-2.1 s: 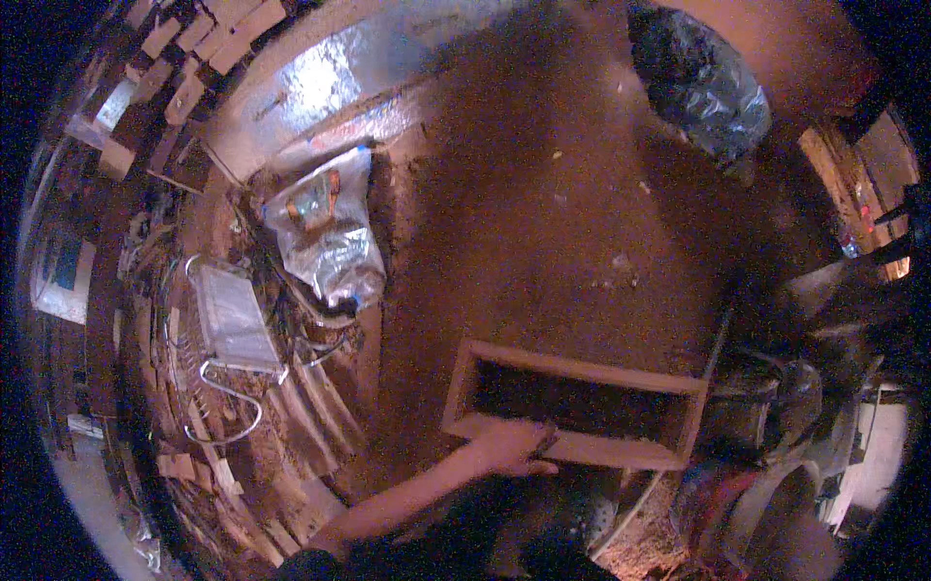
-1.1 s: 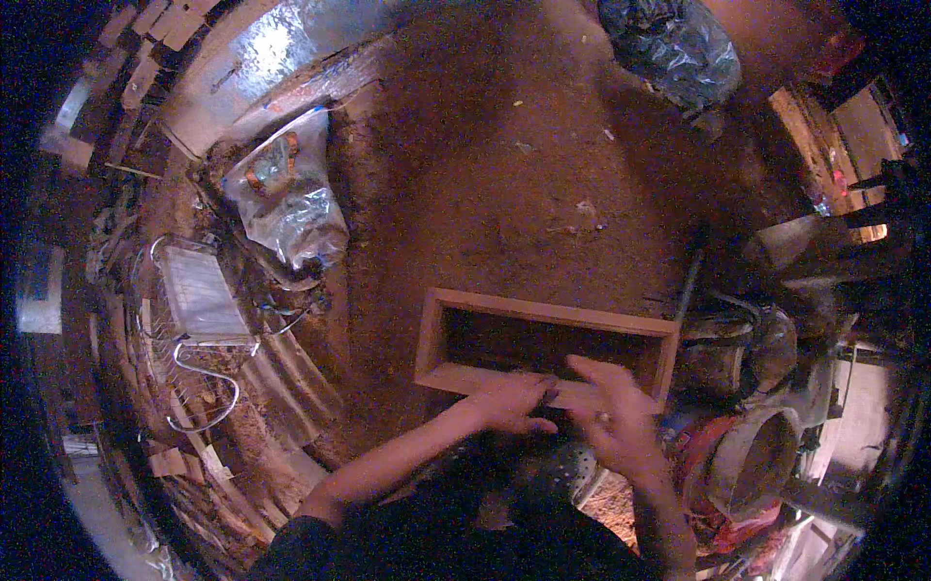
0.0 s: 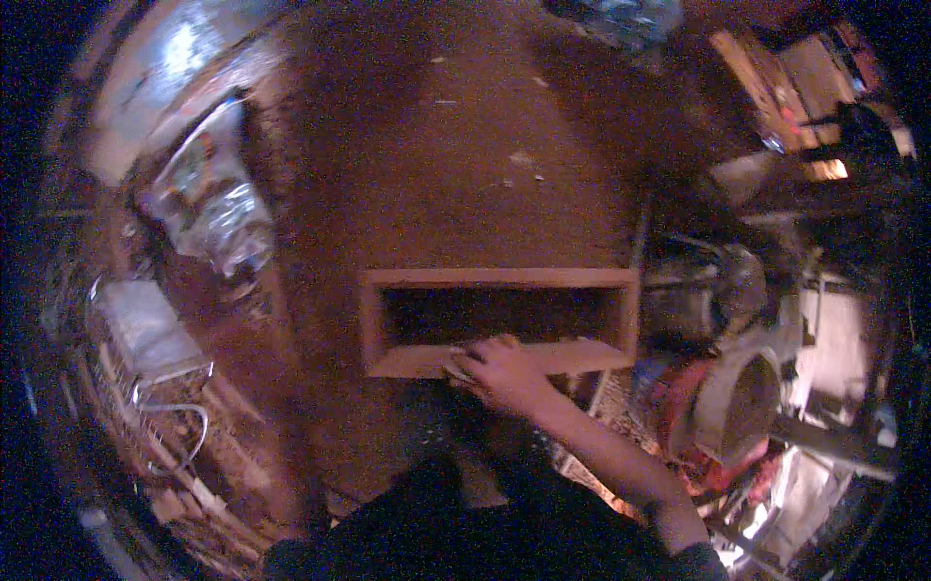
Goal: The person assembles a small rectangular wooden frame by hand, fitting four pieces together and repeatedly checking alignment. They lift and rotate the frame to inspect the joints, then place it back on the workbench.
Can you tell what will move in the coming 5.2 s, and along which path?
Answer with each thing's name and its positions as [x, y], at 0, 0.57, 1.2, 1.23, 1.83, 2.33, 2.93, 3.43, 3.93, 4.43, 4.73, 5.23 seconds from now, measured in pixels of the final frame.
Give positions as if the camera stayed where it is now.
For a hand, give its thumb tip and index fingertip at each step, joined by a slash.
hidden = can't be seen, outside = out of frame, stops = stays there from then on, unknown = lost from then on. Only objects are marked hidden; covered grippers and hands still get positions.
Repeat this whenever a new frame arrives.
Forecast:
piece of sandpaper: [461, 363] [568, 346] [598, 357] [599, 357] [627, 356] [622, 272] [376, 270] [592, 266] [572, 273] [372, 263] [474, 255] [637, 292]
left hand: [350, 291]/[324, 263] [507, 419]/[500, 381] [517, 414]/[515, 394] [514, 414]/[514, 394] [463, 401]/[475, 385] [213, 482]/[329, 509] [215, 403]/[234, 367] [341, 294]/[331, 277] [341, 296]/[329, 282] [316, 393]/[295, 381] [315, 352]/[298, 338] [360, 290]/[350, 277]
right hand: [460, 388]/[460, 354] [528, 385]/[531, 350] [560, 383]/[566, 352] [564, 383]/[571, 353] [599, 371]/[616, 345] [595, 295]/[611, 265] [366, 315]/[354, 284] [570, 292]/[572, 260] [540, 303]/[542, 268] [363, 312]/[352, 283] [461, 304]/[449, 271] [607, 310]/[617, 281]

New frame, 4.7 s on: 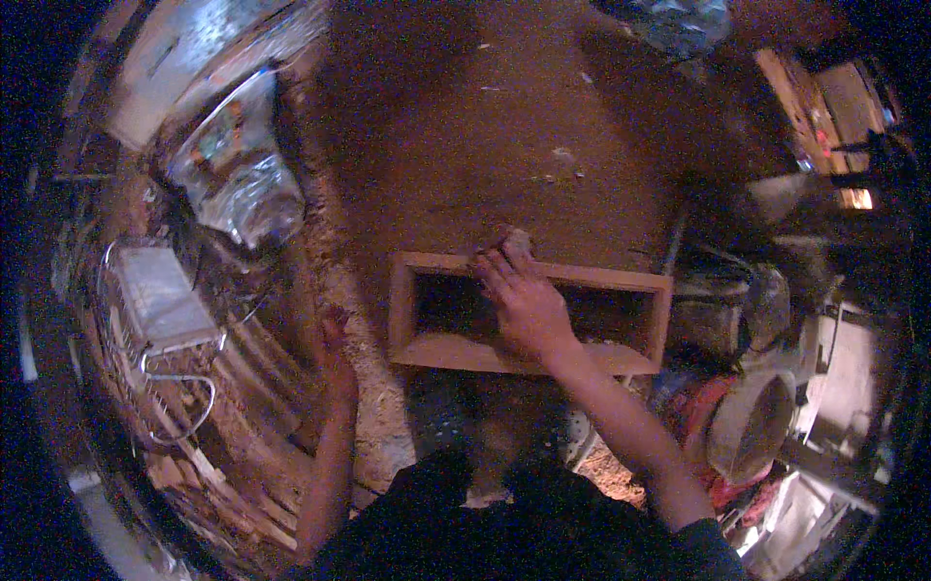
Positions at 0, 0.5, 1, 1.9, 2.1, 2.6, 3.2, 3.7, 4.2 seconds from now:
piece of sandpaper: [509, 247] [666, 300] [617, 268] [481, 363] [568, 377] [648, 381] [658, 336] [670, 340] [663, 345]
left hand: [334, 332]/[317, 316] [387, 272]/[376, 258] [362, 289]/[363, 276] [349, 297]/[339, 281] [380, 275]/[367, 257] [388, 274]/[373, 255] [389, 270]/[376, 258] stops
right hand: [492, 296]/[483, 261] [635, 315]/[647, 287] [588, 294]/[596, 261] [484, 407]/[467, 380] [550, 406]/[553, 379] [620, 394]/[633, 370] [626, 351]/[638, 328] [642, 345]/[658, 321] [637, 356]/[652, 332]

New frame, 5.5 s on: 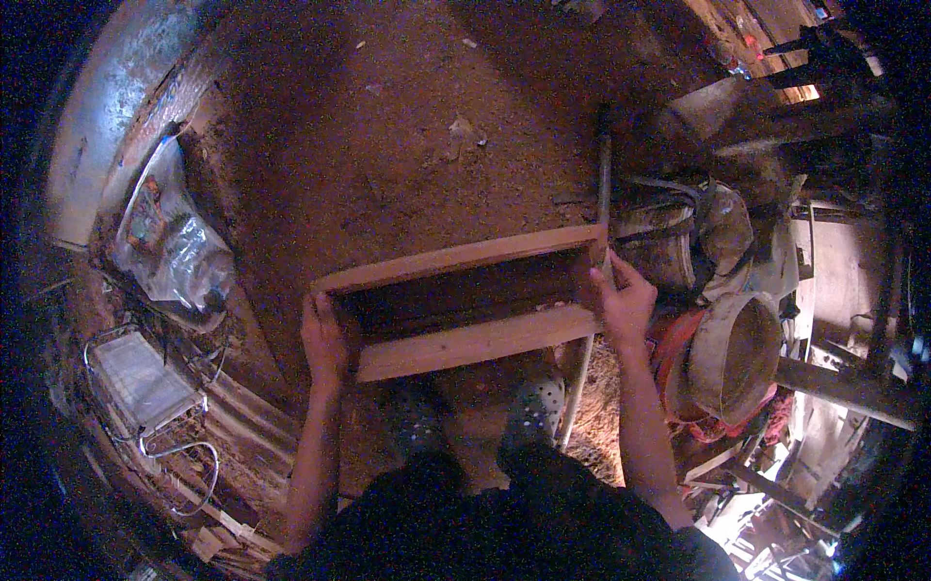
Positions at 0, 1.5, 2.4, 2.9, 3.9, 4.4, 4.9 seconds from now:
rectangular wooden box frame: [465, 301] [466, 302] [466, 303] [467, 301] [474, 298] [461, 295] [462, 279]
piece of sandpaper: [602, 261] [570, 299] [472, 339] [637, 268] hidden hidden hidden
left hand: [326, 296]/[322, 291] [327, 300]/[313, 290] [327, 292]/[322, 289] [320, 287]/[314, 285] [330, 280]/[336, 273] [307, 320]/[307, 284] [326, 333]/[306, 278]
right hand: [592, 274]/[608, 256] [572, 328]/[574, 303] [461, 358]/[456, 336] [639, 268]/[647, 264] [608, 210]/[599, 246] [665, 240]/[627, 254] [639, 258]/[629, 248]

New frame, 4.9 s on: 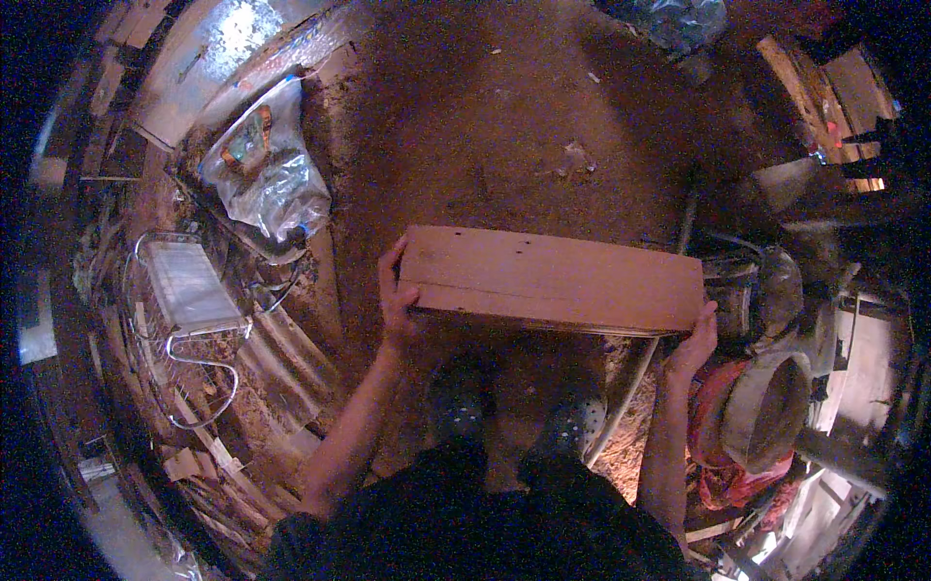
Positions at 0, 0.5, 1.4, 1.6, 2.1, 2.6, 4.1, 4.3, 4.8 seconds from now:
rectangular wooden box frame: [550, 282] [552, 282] [554, 289] [554, 289] [554, 289] [548, 296] [550, 300] stops
piece of sandpaper: hidden hidden [643, 273] [470, 248] [567, 276] [663, 305] [701, 255] [705, 272] [701, 284]
left hand: [413, 293]/[405, 240] [417, 285]/[411, 237] [391, 325]/[378, 283] [365, 335]/[352, 298] [410, 307]/[395, 274] [406, 260]/[394, 235] [425, 248]/[420, 238] [425, 251]/[418, 243] [422, 252]/[416, 245]
right hand: [703, 304]/[695, 296] [701, 328]/[695, 325] [610, 315]/[612, 288] [465, 310]/[456, 278] [536, 330]/[537, 302] [611, 329]/[635, 296] [670, 273]/[687, 249] [667, 296]/[687, 267] [658, 309]/[684, 278]

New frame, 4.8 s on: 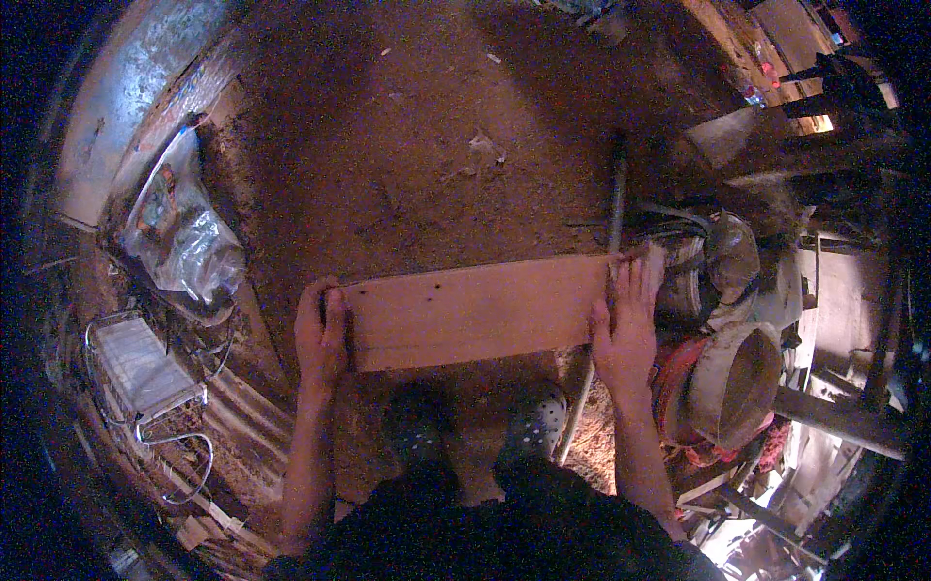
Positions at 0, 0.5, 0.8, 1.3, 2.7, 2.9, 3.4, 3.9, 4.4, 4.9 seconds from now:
piece of sandpaper: [640, 267] [618, 309] [486, 301] [480, 281] hidden hidden hidden [318, 311] [356, 314] [463, 307]
left hand: [334, 293]/[330, 284] [335, 295]/[328, 287] [336, 293]/[324, 276] [537, 364]/[520, 296] [314, 310]/[326, 287] [317, 318]/[319, 287] unknown
right hand: [596, 301]/[620, 262] [565, 351]/[600, 303] [467, 378]/[477, 319] [663, 293]/[635, 263] [654, 276]/[630, 255] [654, 272]/[630, 250] [649, 268]/[627, 248] [650, 273]/[633, 248] [646, 273]/[627, 250] [491, 389]/[491, 324]

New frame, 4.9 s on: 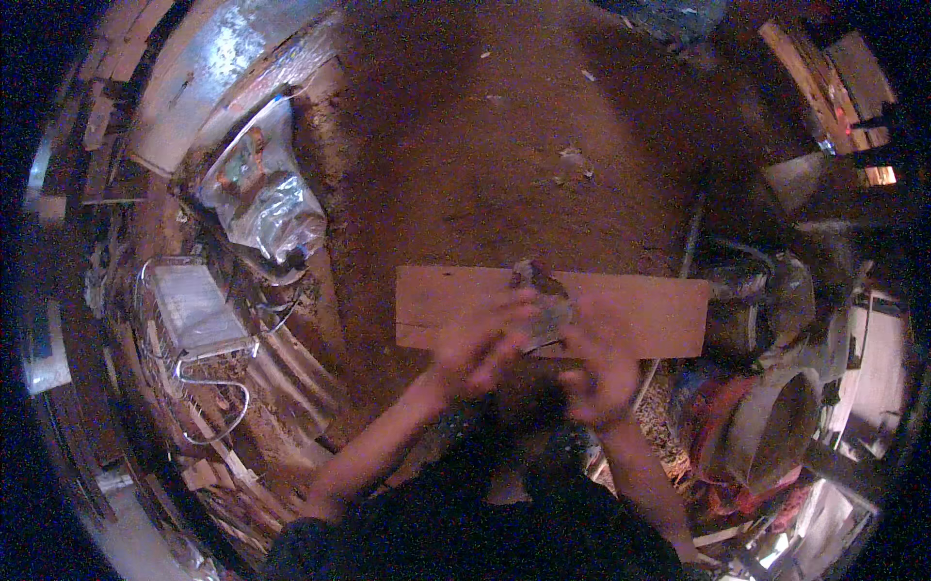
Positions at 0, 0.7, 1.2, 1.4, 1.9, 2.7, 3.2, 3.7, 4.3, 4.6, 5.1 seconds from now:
rectangular wooden box frame: [553, 311] [553, 316] [555, 312] [551, 314] [553, 312] [550, 315] [550, 314] [555, 307] [555, 300] [555, 275] [557, 275]
piece of sandpaper: [540, 305] [667, 302] [553, 322] [674, 309] [535, 325] [462, 280] [593, 293] [684, 306] [680, 327] [646, 334] hidden
left hand: [516, 342]/[524, 308] [388, 263]/[406, 252] [393, 264]/[413, 254] [385, 261]/[409, 257] [389, 261]/[412, 258] [393, 266]/[420, 264] [399, 265]/[422, 260] [507, 361]/[479, 273] [511, 344]/[521, 252] [520, 312]/[521, 219] [519, 310]/[520, 220]
right hand: [552, 386]/[563, 325] [634, 320]/[677, 279] [526, 372]/[554, 315] [641, 331]/[684, 290] [498, 385]/[523, 323] [435, 342]/[439, 277] [570, 329]/[596, 275] [642, 331]/[679, 291] [655, 373]/[678, 334] [628, 365]/[640, 339] [447, 337]/[446, 299]

